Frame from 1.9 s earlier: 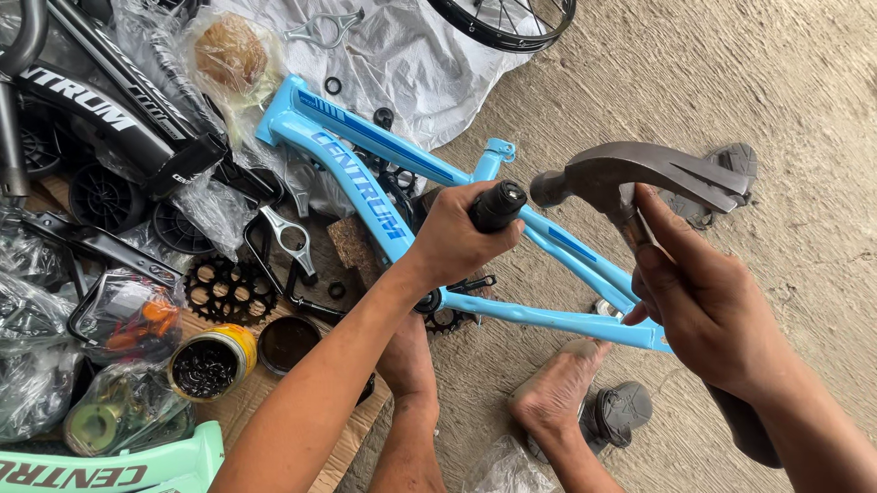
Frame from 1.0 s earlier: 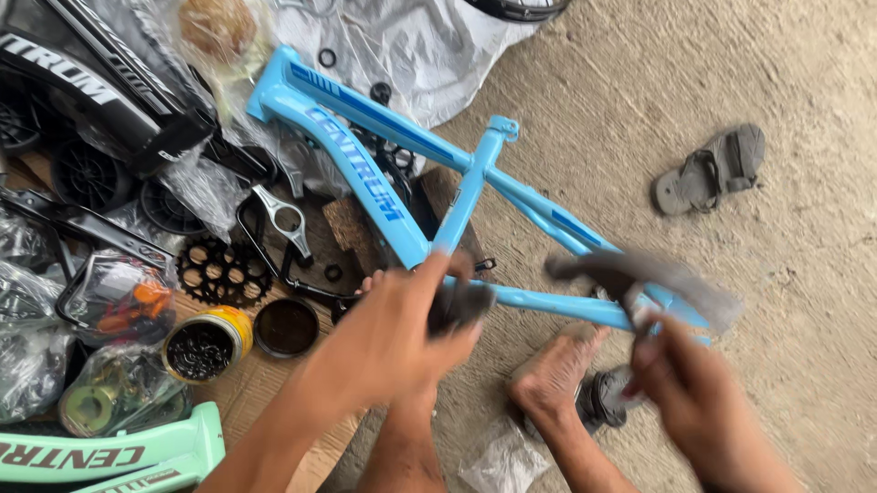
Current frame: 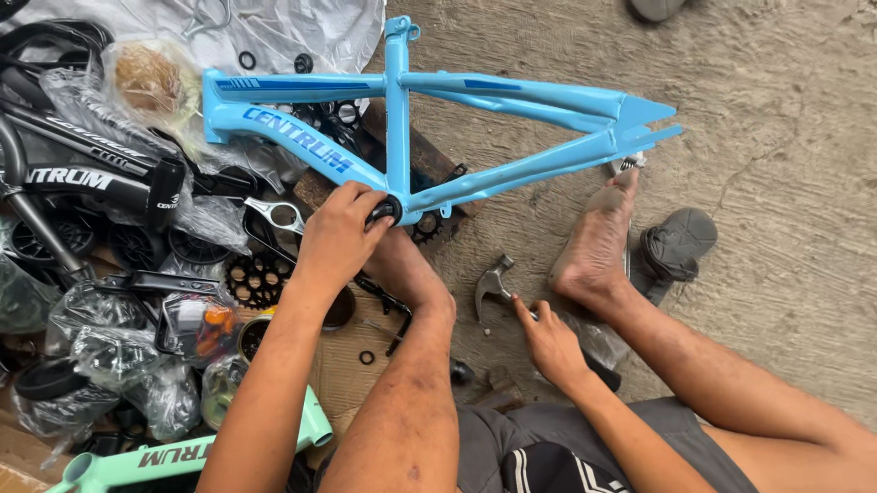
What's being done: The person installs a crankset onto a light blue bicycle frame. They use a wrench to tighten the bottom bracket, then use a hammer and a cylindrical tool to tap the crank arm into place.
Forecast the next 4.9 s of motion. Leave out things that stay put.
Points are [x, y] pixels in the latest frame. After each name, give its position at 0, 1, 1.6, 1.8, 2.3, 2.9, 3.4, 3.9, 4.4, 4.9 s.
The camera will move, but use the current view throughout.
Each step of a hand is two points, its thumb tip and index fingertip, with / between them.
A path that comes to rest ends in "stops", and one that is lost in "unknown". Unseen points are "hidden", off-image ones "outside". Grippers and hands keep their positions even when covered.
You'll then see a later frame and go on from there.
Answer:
screwdriver with thick black handle: [458, 371] [458, 371] [458, 371] [458, 371] [458, 371] [458, 371] [458, 371] [455, 345] [453, 319] [478, 383]
black crank arm: [375, 215] [379, 217] [375, 204] [373, 212] [380, 216] [383, 197] [371, 228] [362, 231] [353, 224] [332, 232]
left hand: [389, 219]/[384, 195] [399, 221]/[380, 198] [379, 209]/[363, 214] [380, 214]/[362, 227] [394, 211]/[375, 237] [397, 189]/[388, 205] [384, 231]/[371, 233] [369, 237]/[362, 233] [374, 226]/[357, 241] [348, 222]/[334, 228]
right hand: [534, 331]/[513, 287] [466, 179]/[493, 175] [471, 173]/[511, 160] [465, 194]/[513, 171] [467, 197]/[521, 166] [481, 165]/[503, 116] [522, 328]/[529, 303] [467, 338]/[456, 316] [566, 309]/[567, 290] [565, 313]/[564, 293]

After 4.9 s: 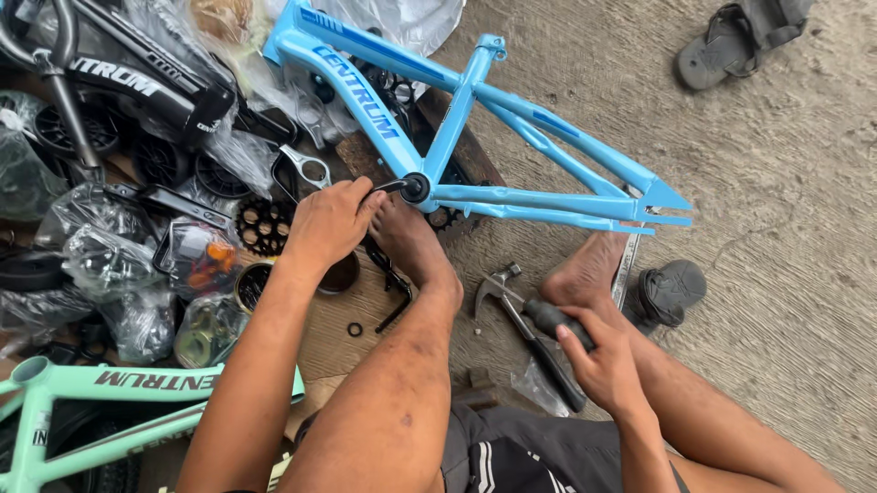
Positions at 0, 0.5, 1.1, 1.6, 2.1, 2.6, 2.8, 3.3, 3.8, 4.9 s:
claw hammer: [523, 333] [523, 333] [527, 336] [530, 336] [531, 334] [750, 205] [682, 172] [787, 93] [816, 273] [674, 166]
screwdriver with thick black handle: [548, 319] [532, 221] [490, 123] [483, 113] [490, 118] [490, 128] stops
light blue bicycle frame: [449, 134] [437, 96] stops
black crank arm: [385, 189] [349, 173] stops
small empty clear plastic bag: [545, 383] [545, 383] [545, 383] [545, 383] [541, 393] [626, 291] [645, 284] [664, 231] [698, 259] [612, 269]
left hand: [384, 192]/[366, 195] [517, 248]/[519, 226] [509, 156]/[505, 146] [498, 143]/[495, 133] [505, 149]/[495, 145] [502, 156]/[496, 151] [503, 156]/[495, 147] [499, 156]/[500, 141] [501, 161]/[502, 148] [499, 159]/[496, 151]
right hand: [560, 328]/[562, 310] [566, 221]/[569, 209] [522, 351]/[535, 324] [525, 347]/[538, 332] [528, 347]/[541, 336] [742, 256]/[712, 219] [707, 207]/[708, 145] [767, 171]/[767, 99] [796, 190]/[802, 99] [684, 206]/[693, 132]

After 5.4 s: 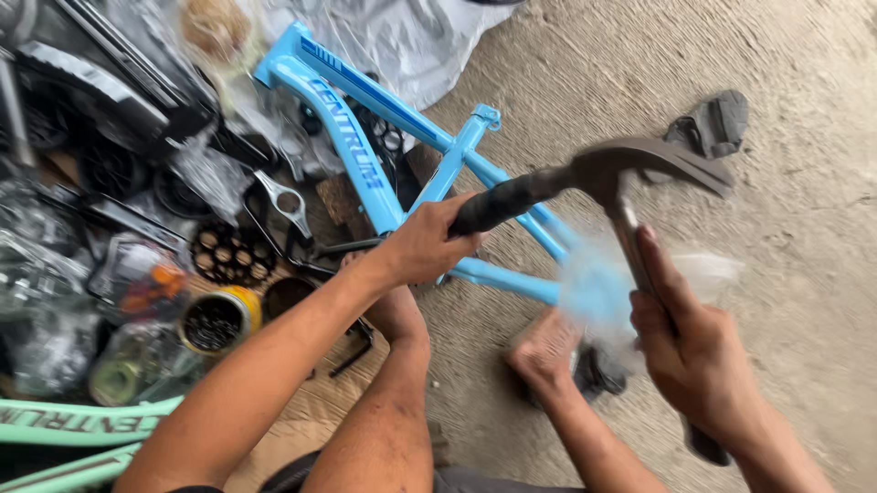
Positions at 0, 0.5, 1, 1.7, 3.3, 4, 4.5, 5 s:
claw hammer: [644, 267] [711, 312] [662, 325] [664, 323] [581, 391] [597, 390] [615, 376] [628, 366]
screwdriver with thick black handle: [482, 211] [492, 191] [483, 205] [484, 220] [469, 325] [485, 298] [490, 281] [490, 280]
small empty clear plastic bag: [623, 299] [609, 390] [577, 402] [577, 395] [505, 446] [505, 444] [548, 379] [545, 392]
left hand: [481, 231]/[483, 215] [492, 218]/[492, 208] [482, 230]/[482, 223] [480, 240]/[488, 221] [474, 325]/[464, 315] [501, 303]/[479, 290] [512, 289]/[488, 272] [501, 284]/[480, 272]
right hand: [627, 309]/[631, 241] [700, 353]/[739, 292] [652, 363]/[679, 308] [642, 351]/[670, 291] [566, 423]/[571, 392] [372, 287]/[363, 264] [363, 273]/[356, 251] [358, 271]/[354, 252]

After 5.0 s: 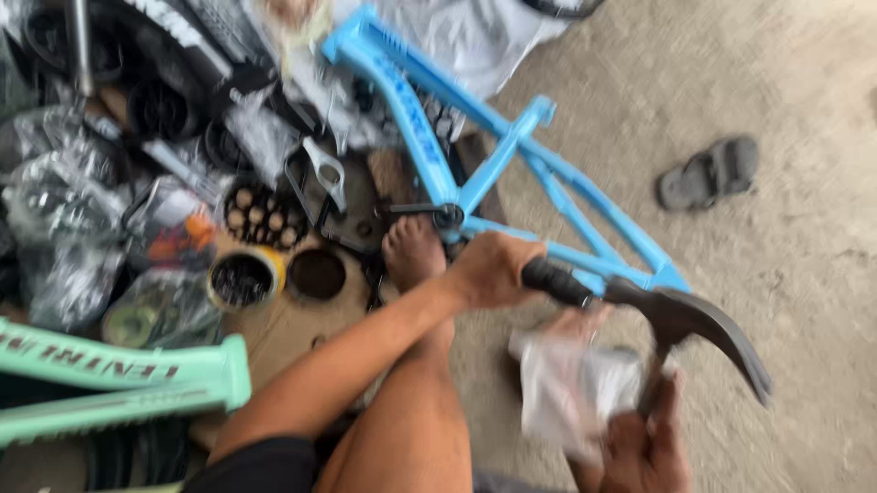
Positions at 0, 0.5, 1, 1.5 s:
claw hammer: [658, 377] [688, 386] [685, 459] [629, 438]
screwdriver with thick black handle: [537, 273] [533, 268] [519, 286] [511, 323]
small empty clear plastic bag: [573, 393] [559, 413] [551, 423] [544, 419]
left hand: [547, 278]/[529, 264] [544, 280]/[527, 263] [534, 289]/[514, 276] [523, 322]/[507, 313]
right hand: [392, 249]/[391, 231] [385, 247]/[387, 237] [625, 457]/[664, 429] [617, 481]/[599, 444]

